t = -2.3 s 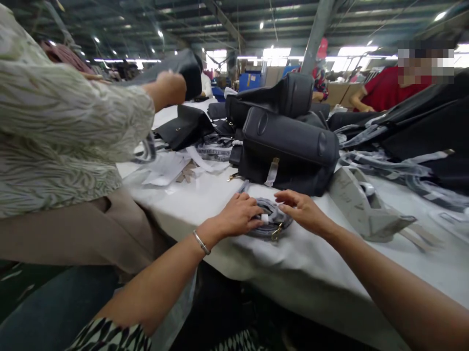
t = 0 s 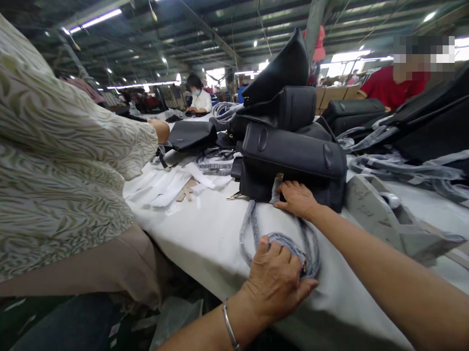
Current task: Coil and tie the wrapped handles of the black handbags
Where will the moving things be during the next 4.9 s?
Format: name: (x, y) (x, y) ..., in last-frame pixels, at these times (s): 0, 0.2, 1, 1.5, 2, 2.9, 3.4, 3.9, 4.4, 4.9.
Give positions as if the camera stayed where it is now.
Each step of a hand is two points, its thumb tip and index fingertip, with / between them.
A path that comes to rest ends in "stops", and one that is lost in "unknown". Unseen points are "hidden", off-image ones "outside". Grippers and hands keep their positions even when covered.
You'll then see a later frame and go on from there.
black handbag with wrapped handles: (292, 171) (294, 168) (294, 170) (296, 172) (299, 174) hidden hidden (279, 172) (290, 180) (298, 181)
brown and white paper strip: hidden hidden hidden hidden hidden (185, 195) (190, 190) (204, 181) (340, 251) (338, 249)
left hand: (321, 290)/(296, 268) (315, 292)/(294, 273) (302, 285)/(283, 280) (289, 279)/(275, 275) (291, 300)/(279, 273) unknown
right hand: (278, 204)/(281, 194) (281, 197)/(283, 188) (284, 201)/(289, 192) (285, 200)/(289, 191) (289, 198)/(288, 198) (192, 192)/(190, 192) (191, 188)/(191, 191) (213, 170)/(214, 170) (388, 291)/(365, 283) (330, 240)/(337, 241)

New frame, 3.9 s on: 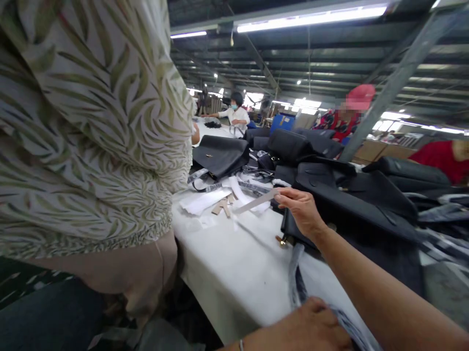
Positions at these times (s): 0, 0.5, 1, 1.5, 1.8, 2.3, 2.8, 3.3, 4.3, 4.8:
black handbag with wrapped handles: (352, 224) (379, 245) (389, 249) (407, 267) (405, 266) (391, 257) (383, 253) (386, 253) (387, 256) (393, 260)
brown and white paper strip: (254, 203) outside outside outside outside outside outside outside outside outside
left hand: outside outside outside outside/(347, 325) outside/(356, 335) outside/(368, 350) outside outside outside outside
right hand: (277, 197)/(274, 196) outside (415, 346)/outside outside outside outside/(337, 316) outside outside/(352, 346) outside outside

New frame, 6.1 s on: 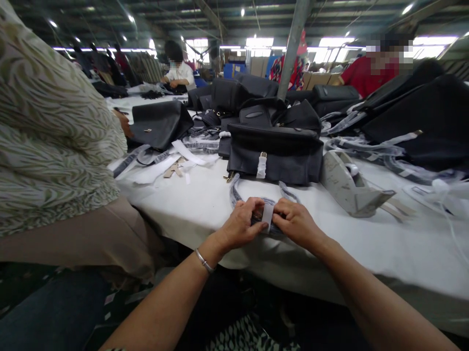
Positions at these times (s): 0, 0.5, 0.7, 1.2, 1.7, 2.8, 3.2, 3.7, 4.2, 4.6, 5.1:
black handbag with wrapped handles: (275, 156) (274, 156) (274, 155) (273, 155) (271, 155) (264, 160) (264, 160) (267, 160) (273, 153) stops
brown and white paper strip: (267, 214) (268, 216) (268, 216) (269, 214) (268, 213) (260, 219) (260, 223) (262, 228) (264, 225) stops
left hand: (265, 225)/(265, 208) (266, 225)/(269, 214) (267, 227)/(270, 215) (268, 227)/(267, 223) (268, 223)/(267, 221) (260, 222)/(257, 221) (258, 223)/(262, 220) (262, 233)/(262, 222) (260, 231)/(264, 220) stops
right hand: (273, 214)/(271, 221) (273, 207)/(274, 212) (271, 205)/(273, 211) (270, 204)/(271, 210) (269, 204)/(270, 210) (268, 223)/(264, 224) (268, 227)/(263, 229) (273, 242)/(259, 233) (333, 209)/(325, 200) (375, 175)/(376, 188) (376, 178)/(380, 181)

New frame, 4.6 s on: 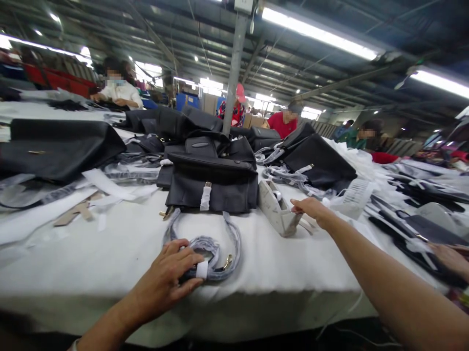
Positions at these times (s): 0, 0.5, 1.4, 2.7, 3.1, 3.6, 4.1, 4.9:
black handbag with wrapped handles: (211, 185) (214, 187) (217, 187) (182, 195) (190, 196) (208, 194) (215, 192) (209, 202)
brown and white paper strip: (202, 268) (201, 268) (202, 266) (202, 265) (203, 264) (207, 273) (203, 264) (191, 253)
left hand: (196, 278)/(202, 262) (197, 278)/(203, 262) (196, 277)/(202, 260) (200, 277)/(201, 254) (197, 274)/(200, 265) (201, 283)/(201, 264) (200, 279)/(200, 262) (196, 264)/(199, 257)
right hand: (291, 200)/(293, 211) (292, 203)/(294, 205) (299, 226)/(303, 231) (200, 270)/(198, 287) (203, 274)/(198, 287) (194, 286)/(203, 293) (192, 279)/(199, 285) (191, 270)/(189, 267)

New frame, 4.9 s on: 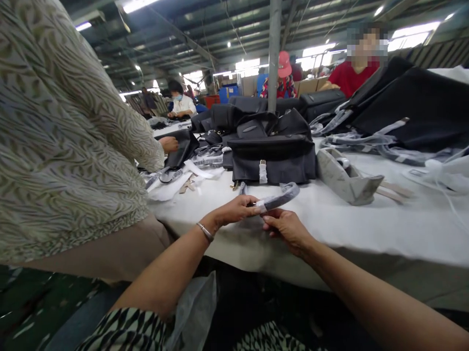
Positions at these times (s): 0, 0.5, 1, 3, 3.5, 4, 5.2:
black handbag with wrapped handles: (273, 161) (265, 162) (273, 161) (338, 62) (394, 49) (406, 96) (406, 96)
black handbag with wrapped handles: (255, 128) (255, 128) (255, 128) (255, 128) (255, 128) (262, 133) (262, 152)
left hand: (266, 210)/(266, 210) (263, 209)/(265, 207) (262, 212)/(264, 211) (288, 179)/(284, 178) (356, 114)/(360, 102) (302, 139)/(300, 139) (235, 164)/(237, 168)
right hand: (263, 217)/(261, 216) (262, 213)/(261, 211) (262, 216)/(263, 205) (337, 65)/(345, 66) unknown

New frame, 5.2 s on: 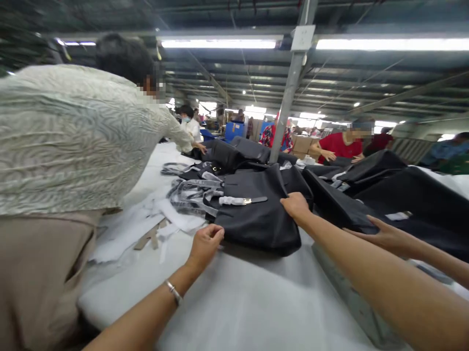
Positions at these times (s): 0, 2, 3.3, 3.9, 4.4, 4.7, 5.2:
black handbag with wrapped handles: (258, 210) (270, 205) (278, 234) (281, 254) (277, 243) (271, 235) (263, 231)
left hand: (223, 229)/(224, 234) (243, 311)/(244, 308) outside (241, 343)/(253, 329) (259, 314)/(254, 292) (238, 325)/(226, 318) outside/(236, 350)

